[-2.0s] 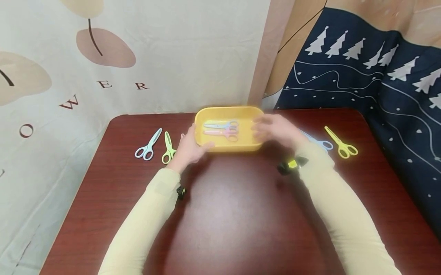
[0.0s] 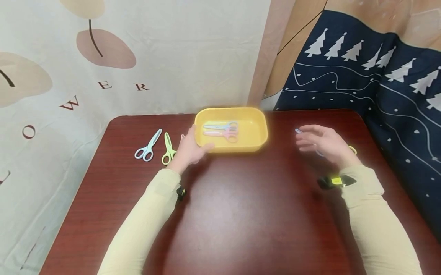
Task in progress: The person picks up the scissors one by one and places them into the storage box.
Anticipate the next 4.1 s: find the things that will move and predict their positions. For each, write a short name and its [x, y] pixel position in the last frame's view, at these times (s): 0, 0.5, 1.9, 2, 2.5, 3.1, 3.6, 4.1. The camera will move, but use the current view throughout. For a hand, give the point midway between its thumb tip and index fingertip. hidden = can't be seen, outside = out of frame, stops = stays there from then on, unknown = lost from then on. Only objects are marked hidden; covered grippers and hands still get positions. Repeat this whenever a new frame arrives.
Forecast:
light blue scissors: [298, 131] [298, 131] [298, 131] [298, 131] [312, 138] stops
right hand: [293, 132] [304, 136] [320, 145] [320, 145] [318, 146] [318, 147] [319, 143] [322, 141]

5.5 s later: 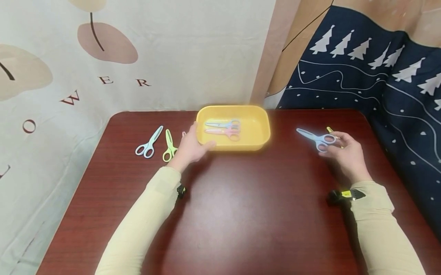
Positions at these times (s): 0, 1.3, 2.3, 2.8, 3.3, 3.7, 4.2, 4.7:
light blue scissors: [317, 139] [314, 132] [306, 128] [296, 127] [285, 125] [276, 123] [268, 123] [262, 121]
right hand: [320, 140] [318, 133] [310, 127] [300, 126] [288, 124] [280, 123] [271, 121] [265, 118]

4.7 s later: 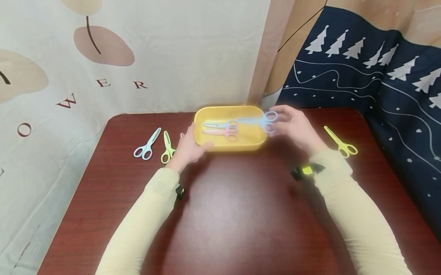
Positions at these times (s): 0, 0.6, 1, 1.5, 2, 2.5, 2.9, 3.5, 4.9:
light blue scissors: [259, 121] [251, 120] [246, 121] [242, 122] [238, 122] [233, 125] [230, 127] [227, 132] hidden
right hand: [262, 118] [255, 116] [250, 117] [245, 117] [240, 118] [237, 121] [234, 123] [229, 128] unknown

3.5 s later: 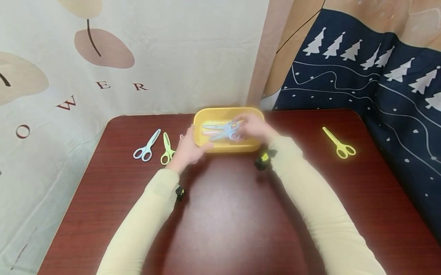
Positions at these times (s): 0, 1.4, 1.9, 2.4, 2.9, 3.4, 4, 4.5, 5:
light blue scissors: [226, 133] hidden hidden [221, 141] stops

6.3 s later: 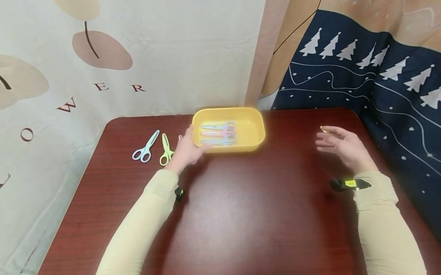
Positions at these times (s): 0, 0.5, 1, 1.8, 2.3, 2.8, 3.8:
yellow scissors: [324, 130] [324, 130] [324, 130] [324, 130] [324, 130] [336, 142] [332, 143]
right hand: [316, 132] [328, 134] [335, 138] [342, 145] stops

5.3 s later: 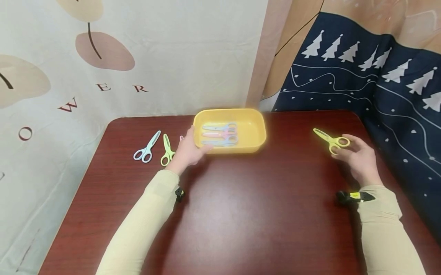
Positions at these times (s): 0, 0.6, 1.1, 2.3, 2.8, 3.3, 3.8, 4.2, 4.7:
yellow scissors: [331, 141] [325, 139] [320, 136] [303, 129] [292, 127] [282, 125] [272, 124] [265, 123] [257, 123]
right hand: [331, 143] [326, 139] [322, 136] [306, 128] [295, 125] [285, 123] [274, 122] [268, 120] [260, 119]

